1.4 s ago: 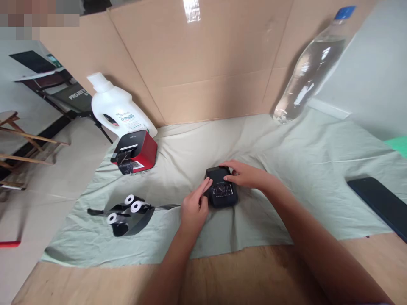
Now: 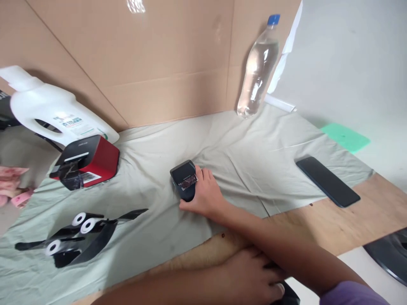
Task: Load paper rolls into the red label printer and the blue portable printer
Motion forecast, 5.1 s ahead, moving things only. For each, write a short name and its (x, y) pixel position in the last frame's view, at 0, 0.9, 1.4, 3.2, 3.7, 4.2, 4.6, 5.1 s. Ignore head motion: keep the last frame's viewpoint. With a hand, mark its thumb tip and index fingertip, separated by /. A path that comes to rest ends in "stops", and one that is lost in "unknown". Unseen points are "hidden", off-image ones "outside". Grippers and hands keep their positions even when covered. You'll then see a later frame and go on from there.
dark blue portable printer: (184, 180) (264, 125) stops
red and black label printer: (87, 163) (87, 163) (87, 163) (187, 162) (200, 166) stops
black paper roll with white core: hidden hidden hidden hidden hidden hidden (202, 172) (203, 163)
left hand: outside/(281, 290) (276, 264)/(270, 222) (133, 186)/(142, 168) (169, 179)/(163, 162) (182, 177)/(179, 163) (182, 171)/(179, 164) (181, 172)/(178, 166) (176, 172)/(179, 168)
right hand: (183, 201)/(194, 166) (258, 131)/(269, 121) (201, 153)/(200, 142) (199, 182)/(203, 149) (210, 183)/(214, 151) (209, 184)/(215, 152) (210, 182)/(214, 152) (200, 156)/(193, 156)

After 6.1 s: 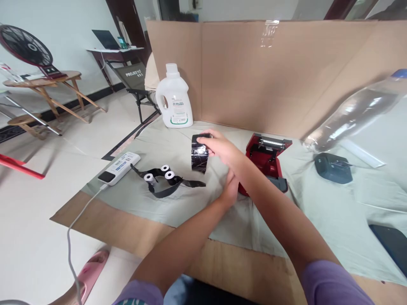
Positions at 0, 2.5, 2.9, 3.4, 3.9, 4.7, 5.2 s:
black paper roll with white core: (165, 170) (291, 150) (317, 152) (267, 167) (264, 175) hidden hidden
black paper roll with white core: (201, 143) (191, 153) stops
left hand: (242, 169)/(243, 164) (241, 168)/(244, 166) (241, 169)/(244, 166) (242, 171)/(245, 166) (247, 181)/(254, 170) (257, 183)/(256, 165) (254, 177)/(248, 160)
right hand: (197, 137)/(199, 136) (296, 149)/(288, 136) (313, 141)/(289, 141) (266, 164)/(258, 160) (273, 155)/(269, 161) (281, 172)/(281, 157) (286, 180)/(281, 165)

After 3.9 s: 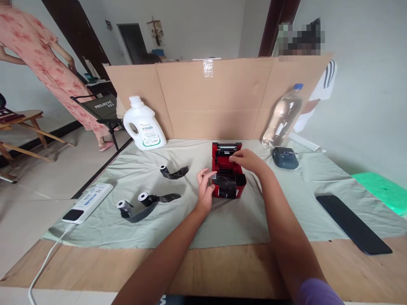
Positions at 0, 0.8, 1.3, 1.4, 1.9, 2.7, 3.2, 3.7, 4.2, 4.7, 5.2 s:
dark blue portable printer: (285, 158) (285, 158) (285, 158) (285, 158) (285, 158) (285, 158) (264, 159) (241, 161) (216, 171) stops
red and black label printer: (228, 174) (227, 175) (229, 175) (229, 175) (169, 135) (152, 151) stops
left hand: (213, 185)/(217, 174) (222, 185)/(217, 169) (218, 180)/(212, 166) (216, 178)/(214, 168) (150, 134)/(155, 136) (130, 142)/(136, 139) (260, 248)/(264, 225) (260, 253)/(264, 229) (249, 254)/(247, 253) (206, 179)/(208, 168) (204, 180)/(209, 169)
right hand: (230, 157)/(230, 164) (240, 170)/(240, 157) (244, 176)/(240, 165) (241, 186)/(241, 168) (170, 148)/(176, 122) (191, 157)/(190, 149) unknown

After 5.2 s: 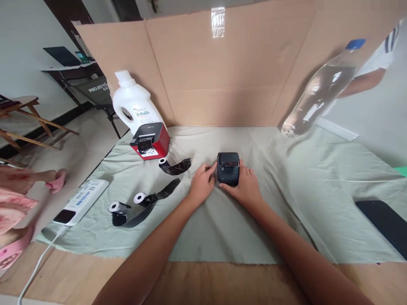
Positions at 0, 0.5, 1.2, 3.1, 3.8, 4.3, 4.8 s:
black paper roll with white core: (141, 200) (141, 200) (141, 200) (141, 200) (145, 200) (209, 152) (227, 154)
black paper roll with dark core: hidden hidden hidden (143, 170) (149, 177) stops
left hand: (211, 177)/(217, 163) (209, 174)/(218, 165) (210, 174)/(218, 164) (223, 174)/(216, 161) stops
right hand: (220, 183)/(238, 159) (221, 183)/(239, 159) (222, 181)/(238, 158) (148, 171)/(141, 173) (145, 197)/(143, 198) (211, 151)/(215, 153) (231, 153)/(230, 152)

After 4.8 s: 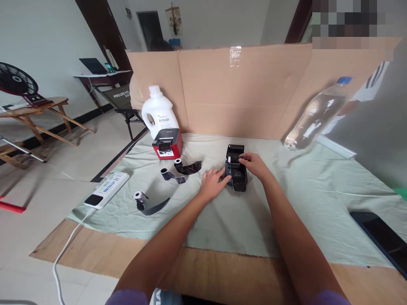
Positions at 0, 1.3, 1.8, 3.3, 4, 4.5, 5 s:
dark blue portable printer: (236, 172) (236, 172) (236, 172) (310, 162) stops
red and black label printer: (168, 144) (168, 144) (168, 144) (168, 144) (168, 144) (167, 143) (221, 150)
left hand: (230, 176)/(226, 168) (229, 176)/(227, 169) (229, 176)/(227, 169) (302, 165)/(298, 160) (180, 129)/(181, 130) (156, 142)/(159, 144) (208, 152)/(204, 139)
right hand: (239, 159)/(238, 158) (239, 161)/(234, 159) (237, 166)/(238, 157) (302, 168)/(317, 160) (231, 157)/(228, 155) unknown

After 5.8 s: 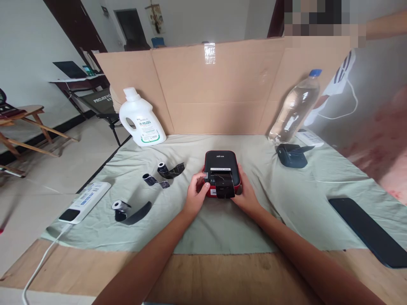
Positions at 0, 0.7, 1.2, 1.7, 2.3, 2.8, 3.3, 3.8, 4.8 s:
red and black label printer: (222, 174) (221, 170) (222, 172) (221, 177) (217, 170) (216, 169) (214, 167) (211, 179) (222, 175)
black paper roll with white core: hidden (222, 178) (220, 171) (189, 155) (131, 194) (140, 190) stops
black paper roll with white core: (163, 169) (163, 169) (163, 169) (163, 169) (163, 169) (163, 168) (163, 167) (184, 149) (215, 150)
left hand: (207, 182)/(207, 176) (205, 183)/(207, 177) (206, 184)/(208, 177) (205, 184)/(208, 176) (204, 184)/(207, 175) (205, 184)/(206, 175) (204, 186)/(204, 173) (200, 188)/(201, 178) (214, 152)/(212, 149)
right hand: (226, 190)/(237, 164) (244, 180)/(236, 167) (221, 171)/(218, 172) (188, 146)/(191, 147) (133, 195)/(132, 189) (144, 168)/(149, 164) (160, 168)/(161, 163) (181, 155)/(185, 146) (217, 153)/(213, 149)

